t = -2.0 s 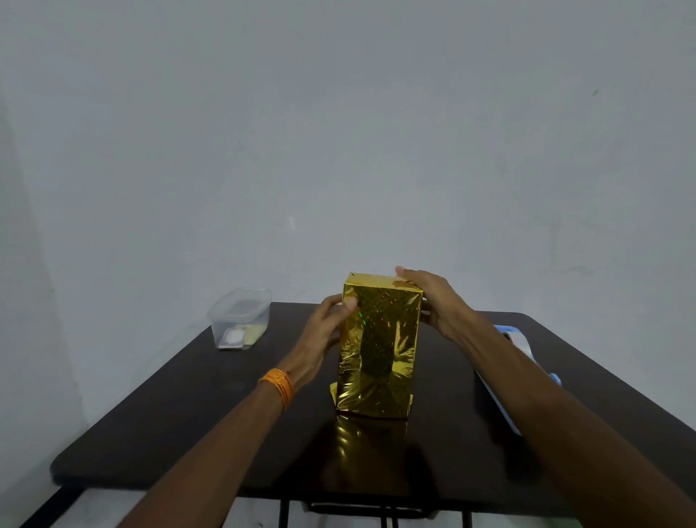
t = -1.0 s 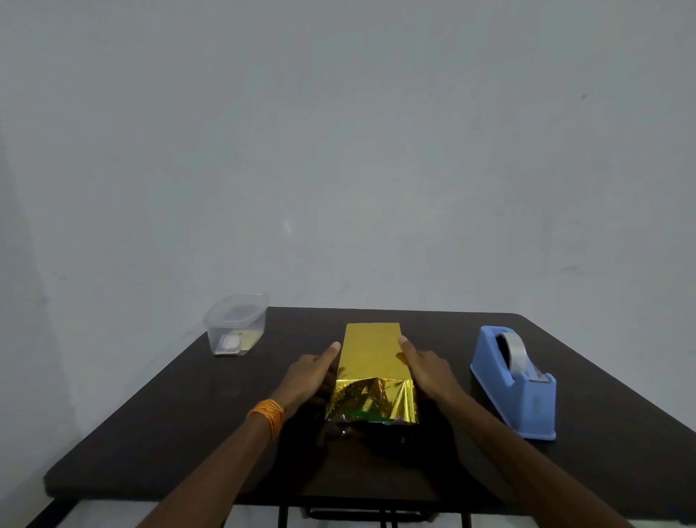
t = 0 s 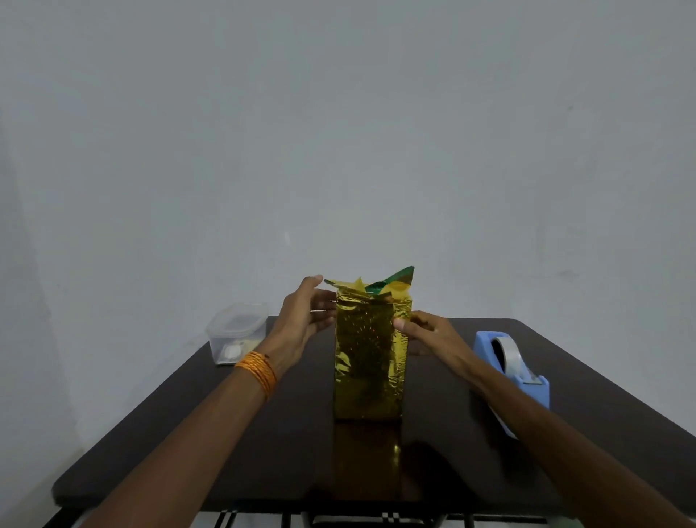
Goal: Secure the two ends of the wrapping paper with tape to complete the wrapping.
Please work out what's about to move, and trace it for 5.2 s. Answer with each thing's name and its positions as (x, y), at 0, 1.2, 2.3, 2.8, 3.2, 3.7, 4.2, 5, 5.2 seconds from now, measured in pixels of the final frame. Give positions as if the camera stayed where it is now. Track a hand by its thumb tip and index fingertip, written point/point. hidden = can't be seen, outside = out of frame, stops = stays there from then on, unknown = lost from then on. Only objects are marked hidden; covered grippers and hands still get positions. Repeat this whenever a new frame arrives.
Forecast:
left hand: (321, 281)/(336, 298) (346, 268)/(353, 251) (431, 258)/(393, 275) (402, 242)/(392, 250) (421, 256)/(402, 248) (406, 221)/(397, 208) (483, 296)/(488, 297) (527, 405)/(502, 385) (528, 406)/(503, 385)
right hand: (395, 322)/(397, 327) (392, 330)/(390, 325) (393, 329)/(397, 305) (391, 328)/(394, 305) (390, 328)/(394, 301) (389, 328)/(394, 301) (495, 323)/(493, 326) (519, 358)/(527, 369) (517, 355)/(525, 367)

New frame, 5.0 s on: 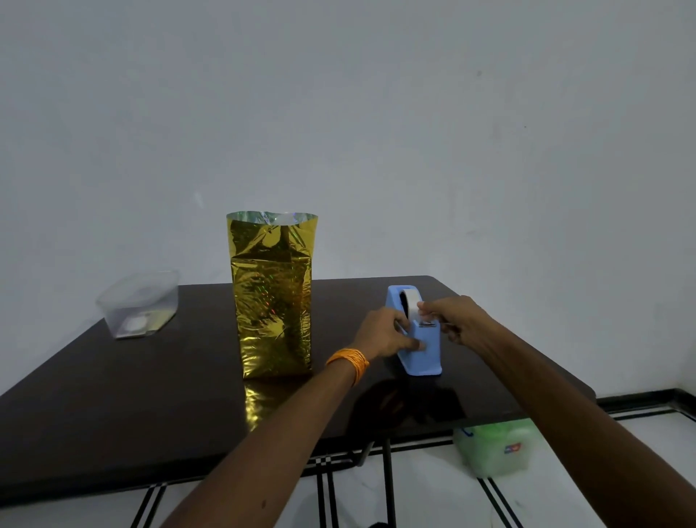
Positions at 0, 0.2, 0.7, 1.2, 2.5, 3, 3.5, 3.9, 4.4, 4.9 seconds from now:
piece of clear tape: hidden hidden hidden hidden (432, 336) (430, 310) (342, 215) (299, 211) (279, 209) (287, 211)
left hand: (424, 346)/(407, 332) (424, 347)/(407, 332) (426, 345)/(407, 334) (425, 348)/(408, 337) (424, 350)/(407, 334) (416, 351)/(409, 326) (326, 185)/(315, 188) (292, 246)/(278, 241) (266, 215)/(269, 221) (280, 253)/(285, 248)
right hand: (420, 307)/(425, 316) (419, 305)/(424, 314) (421, 307)/(428, 315) (427, 333)/(434, 347) (433, 340)/(443, 355) (431, 317)/(430, 329) (336, 248)/(341, 214) (300, 235)/(300, 209) (289, 232)/(281, 207) (290, 234)/(285, 219)

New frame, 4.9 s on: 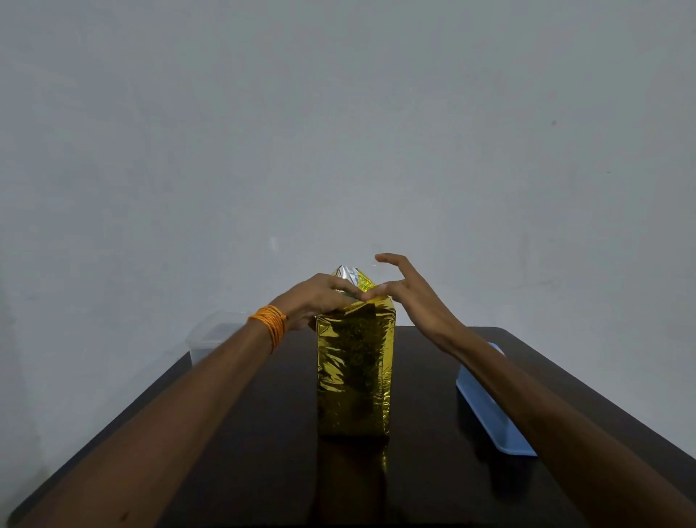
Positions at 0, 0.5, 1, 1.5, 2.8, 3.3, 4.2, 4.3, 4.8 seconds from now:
left hand: (361, 304)/(366, 298) (363, 305)/(367, 298) (360, 301)/(366, 297) (363, 299)/(363, 293) (355, 297)/(342, 261) (348, 303)/(340, 266) (442, 257)/(448, 246) (464, 289)/(470, 281) (518, 419)/(495, 411)
right hand: (377, 286)/(369, 270) (383, 289)/(378, 269) (374, 284)/(367, 257) (356, 296)/(346, 263) (375, 298)/(373, 296) (376, 299)/(375, 301) (450, 272)/(451, 280) (477, 297)/(480, 306) (515, 378)/(525, 392)

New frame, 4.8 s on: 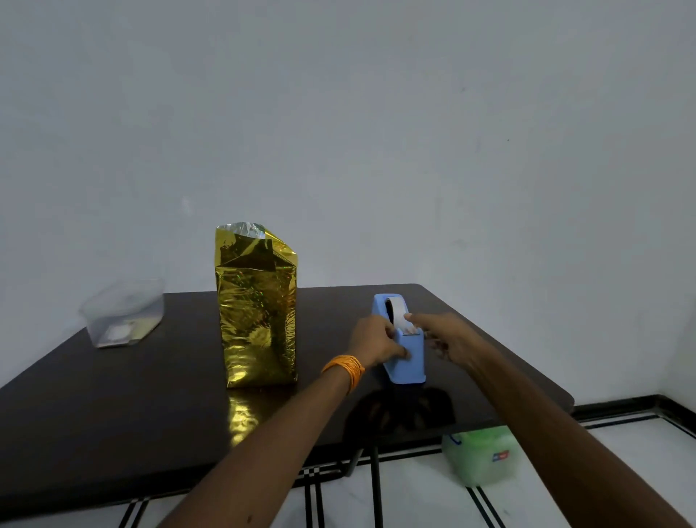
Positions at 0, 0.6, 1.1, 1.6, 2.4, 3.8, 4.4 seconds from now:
piece of clear tape: hidden hidden hidden (419, 371) (293, 210) (271, 229) (270, 230)
left hand: (409, 356)/(389, 351) (412, 357)/(392, 349) (413, 355)/(390, 352) (412, 359)/(391, 353) (216, 197)/(249, 192) (254, 260)/(259, 258) (232, 239)/(248, 238)
right hand: (408, 321)/(414, 332) (407, 316)/(412, 325) (415, 340)/(421, 351) (422, 371)/(431, 382) (297, 238)/(294, 209) (280, 252)/(270, 225) (280, 254)/(271, 229)

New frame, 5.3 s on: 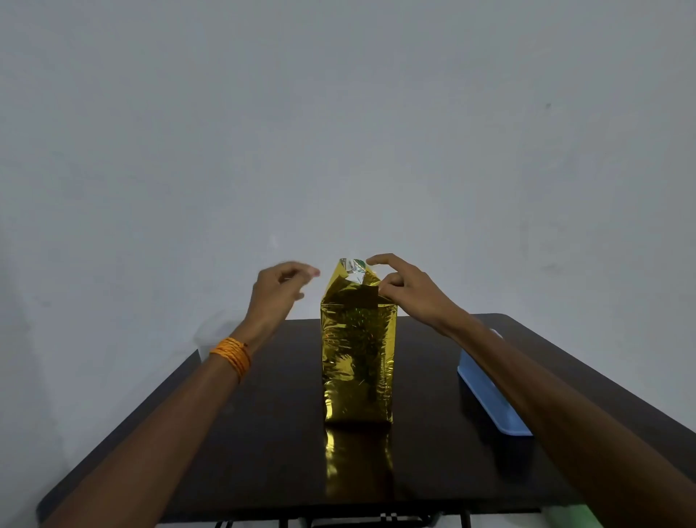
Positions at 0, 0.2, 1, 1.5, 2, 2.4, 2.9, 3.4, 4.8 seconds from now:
piece of clear tape: (367, 265) (367, 265) (370, 264) (357, 240) (342, 265) (359, 269) (367, 272) hidden hidden
left hand: (310, 271)/(317, 272) (331, 290)/(336, 291) (356, 296)/(359, 289) stops
right hand: (379, 285)/(367, 262) (377, 287)/(366, 263) (374, 265)/(371, 263) (365, 280)/(356, 240) (357, 289)/(341, 264) (360, 294)/(359, 267) (355, 288)/(368, 266) (360, 294)/(368, 286) (370, 288)/(374, 293)

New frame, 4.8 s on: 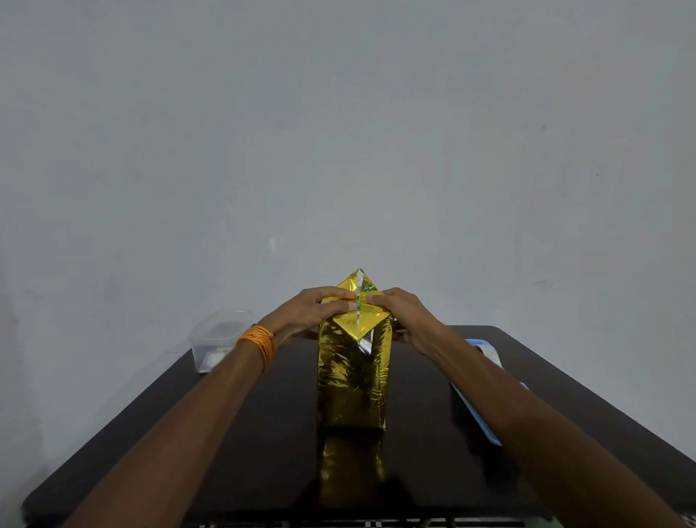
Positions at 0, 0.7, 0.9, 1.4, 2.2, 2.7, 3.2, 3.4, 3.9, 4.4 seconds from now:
piece of clear tape: hidden hidden hidden hidden hidden (531, 404) (430, 287) (382, 274) (374, 274) (376, 275)
left hand: (356, 304)/(358, 297) (396, 252)/(401, 255) (459, 290)/(465, 292) (509, 411)/(486, 390) (513, 406)/(488, 399) (498, 421)/(484, 388) (416, 250)/(425, 244) (361, 242)/(372, 238) (353, 301)/(362, 282) (369, 275)/(369, 282)
right hand: (368, 295)/(372, 301) (447, 305)/(443, 308) (494, 337)/(495, 348) (502, 380)/(509, 388) (512, 390)/(520, 406) (534, 407)/(544, 427) (413, 336)/(426, 286) (368, 327)/(382, 269) (359, 305)/(373, 267) (366, 299)/(377, 266)

